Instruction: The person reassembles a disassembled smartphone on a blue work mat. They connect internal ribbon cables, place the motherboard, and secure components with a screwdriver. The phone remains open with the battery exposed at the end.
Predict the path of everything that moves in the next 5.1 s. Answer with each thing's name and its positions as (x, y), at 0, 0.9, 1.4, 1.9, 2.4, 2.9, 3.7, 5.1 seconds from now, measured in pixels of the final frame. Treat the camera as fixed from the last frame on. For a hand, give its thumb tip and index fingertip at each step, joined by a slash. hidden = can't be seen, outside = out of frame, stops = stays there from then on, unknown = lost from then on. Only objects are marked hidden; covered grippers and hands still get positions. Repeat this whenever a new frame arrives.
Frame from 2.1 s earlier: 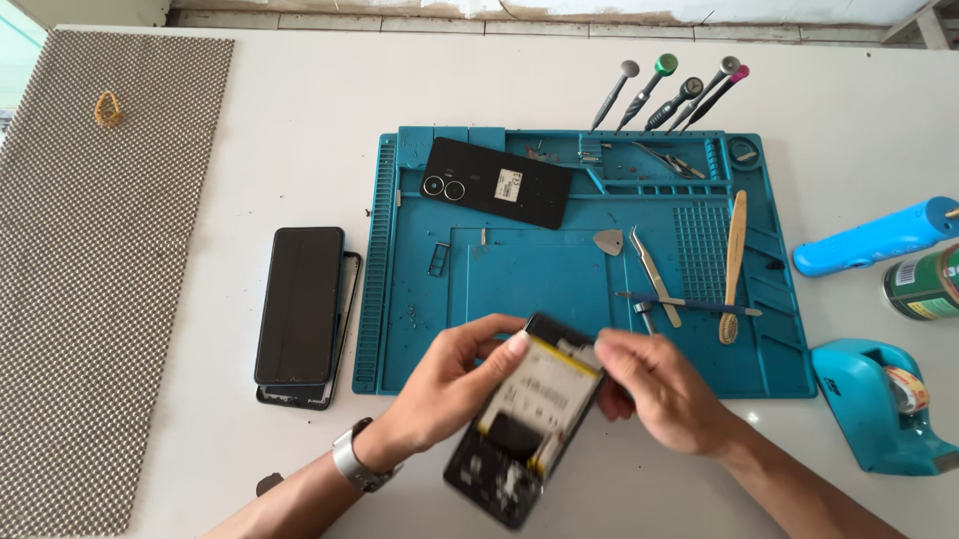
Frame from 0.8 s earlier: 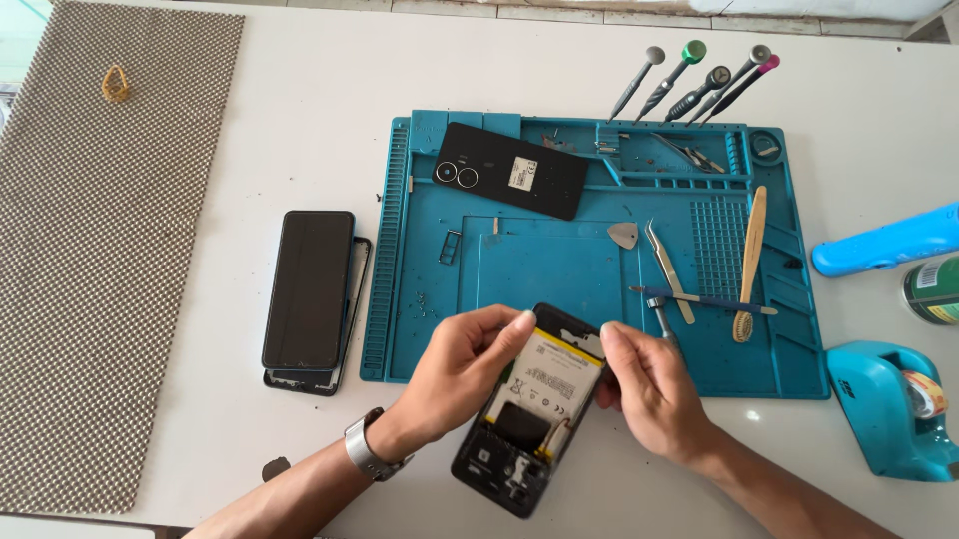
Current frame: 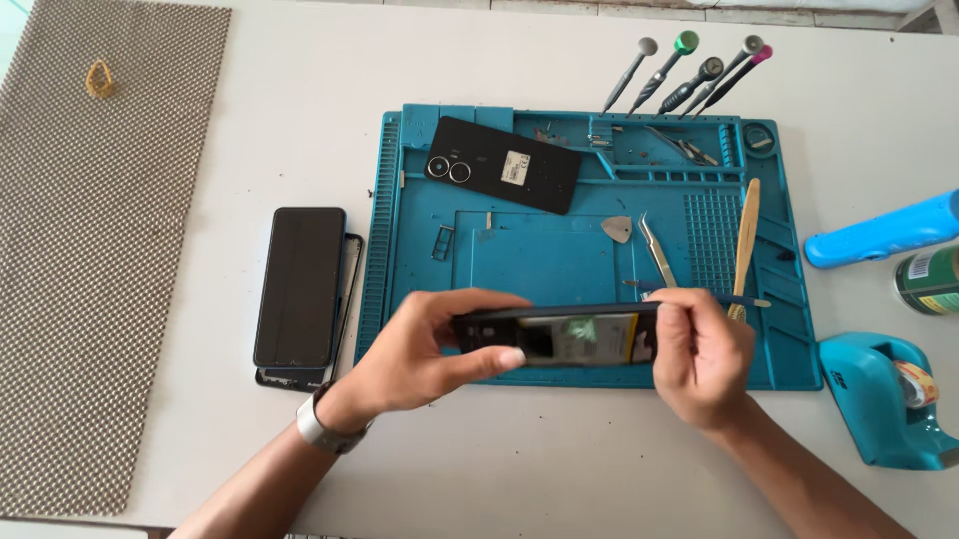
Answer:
left hand: (516, 358)/(525, 318) (534, 358)/(539, 340) (555, 363)/(549, 342) (518, 368)/(509, 335) (504, 362)/(494, 346) (516, 362)/(498, 336) (530, 353)/(513, 346) (451, 271)/(532, 295)
right hand: (665, 302)/(654, 303) (607, 349)/(602, 320) (582, 349)/(587, 330) (584, 353)/(590, 328) (590, 355)/(594, 329) (587, 354)/(592, 330) (580, 355)/(586, 329) (633, 307)/(598, 318)

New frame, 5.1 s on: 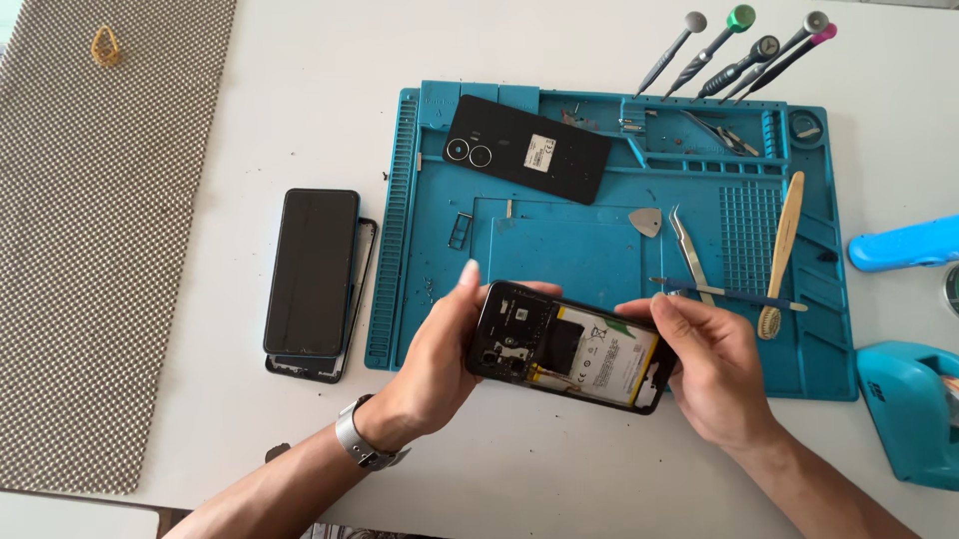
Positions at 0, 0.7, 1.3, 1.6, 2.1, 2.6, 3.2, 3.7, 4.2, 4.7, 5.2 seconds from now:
open smartphone with exposed battery: (572, 347) (557, 310) (548, 287) (536, 276) (537, 279) (558, 313) (578, 390) (582, 326) (598, 322) (571, 298) (574, 291)
left hand: (471, 267)/(556, 292) (489, 280)/(517, 247) (560, 358)/(556, 292) (557, 348)/(543, 281) (553, 345)/(544, 276) (560, 383)/(568, 310) (558, 447)/(606, 380) (558, 357)/(590, 327) (548, 331)/(582, 327) (536, 336)/(490, 221) (529, 342)/(486, 241)
right hand: (664, 307)/(624, 316) (598, 398)/(572, 351) (603, 399)/(582, 344) (609, 362)/(590, 364) (606, 357)/(595, 380) (609, 381)/(621, 399) (634, 526)/(613, 466) (635, 335)/(606, 366) (647, 304)/(614, 330) (594, 364)/(604, 265) (616, 351)/(624, 258)

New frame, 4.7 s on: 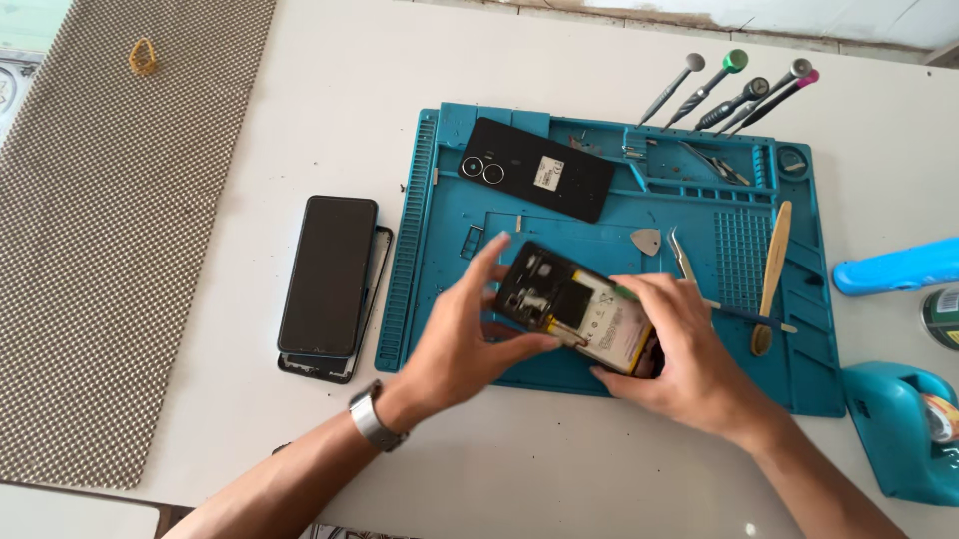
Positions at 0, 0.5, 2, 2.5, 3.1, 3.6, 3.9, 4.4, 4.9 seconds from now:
open smartphone with exposed battery: (578, 311) (580, 306) (588, 281) (581, 287) stops
dark gray precision screwdriver: hidden hidden (721, 365) (723, 320) (725, 291) (440, 239) (408, 215) (557, 204) (743, 254)
left hand: (547, 344)/(507, 235) (538, 352)/(501, 255) (553, 324)/(527, 239) (564, 412)/(522, 408) unknown
right hand: (598, 375)/(611, 282) (619, 364)/(628, 277) (719, 393)/(728, 364) (713, 337)/(722, 321) (706, 303)/(744, 243) (435, 255)/(458, 216) (404, 236)/(414, 195) (564, 201)/(604, 155) (754, 256)/(805, 227)

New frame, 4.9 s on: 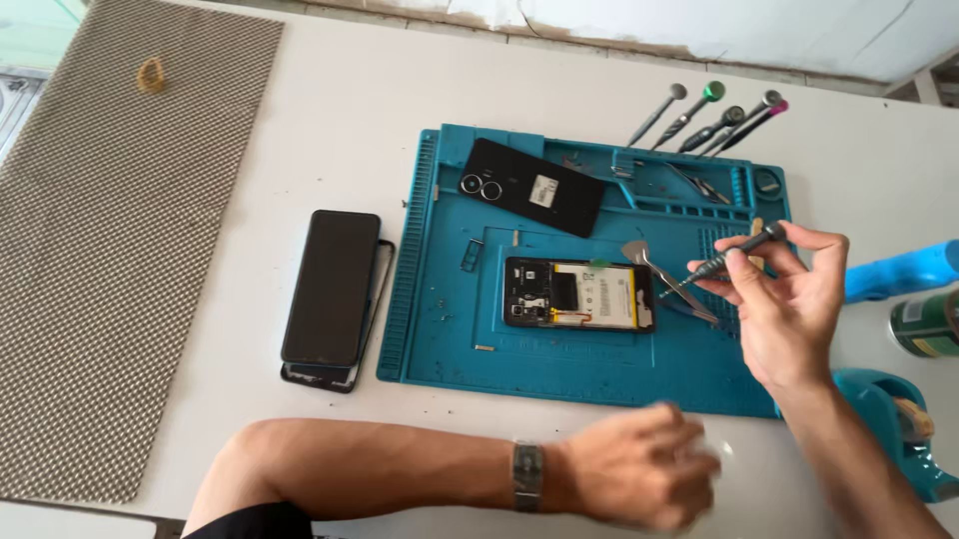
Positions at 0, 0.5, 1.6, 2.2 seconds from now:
left hand: (682, 503)/(673, 486) (666, 405)/(631, 300) stops

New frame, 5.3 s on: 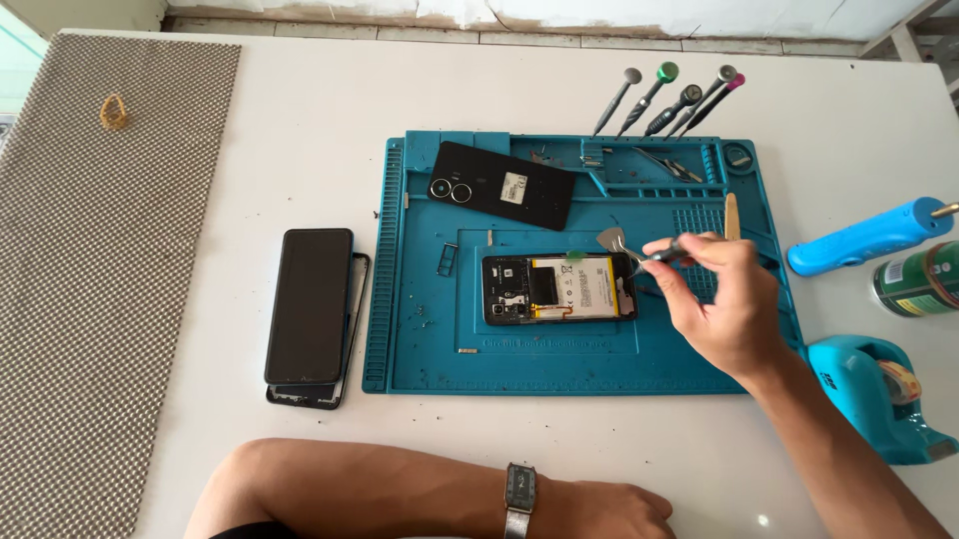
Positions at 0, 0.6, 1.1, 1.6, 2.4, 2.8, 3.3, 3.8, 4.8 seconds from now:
dark gray precision screwdriver: (668, 255) (435, 285) (466, 261) (706, 259) (693, 278) (692, 279) (694, 282) (696, 281) (702, 283)
right hand: (655, 263)/(690, 247) (437, 285)/(461, 261) (470, 256)/(499, 225) (707, 248)/(762, 231) (689, 268)/(738, 248) (690, 269)/(735, 248) (696, 267)/(739, 249) (699, 268)/(742, 250) (695, 287)/(754, 267)

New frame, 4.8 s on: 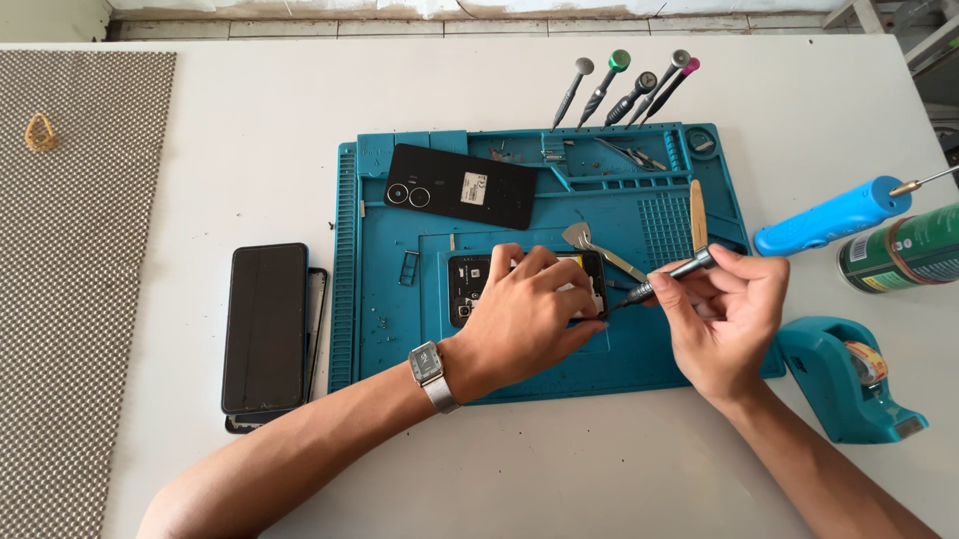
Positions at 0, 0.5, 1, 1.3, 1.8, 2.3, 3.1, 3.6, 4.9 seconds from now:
dark gray precision screwdriver: (667, 275) (657, 282) (647, 285) (638, 290) (636, 298) (643, 290) (644, 298) (635, 311) (401, 307)
left hand: (599, 338)/(586, 314) (593, 342)/(577, 305) (594, 345)/(579, 306) (593, 344)/(577, 306) outside/(655, 438) (622, 475)/(588, 351) (579, 427)/(566, 348) (579, 425)/(565, 345) (575, 432)/(559, 357)
right hand: (660, 279)/(717, 257) (645, 290)/(691, 269) (637, 294)/(677, 272) (617, 305)/(662, 278) (616, 323)/(662, 283) (624, 302)/(678, 272) (630, 309)/(681, 278) (618, 323)/(660, 302) (411, 313)/(412, 283)

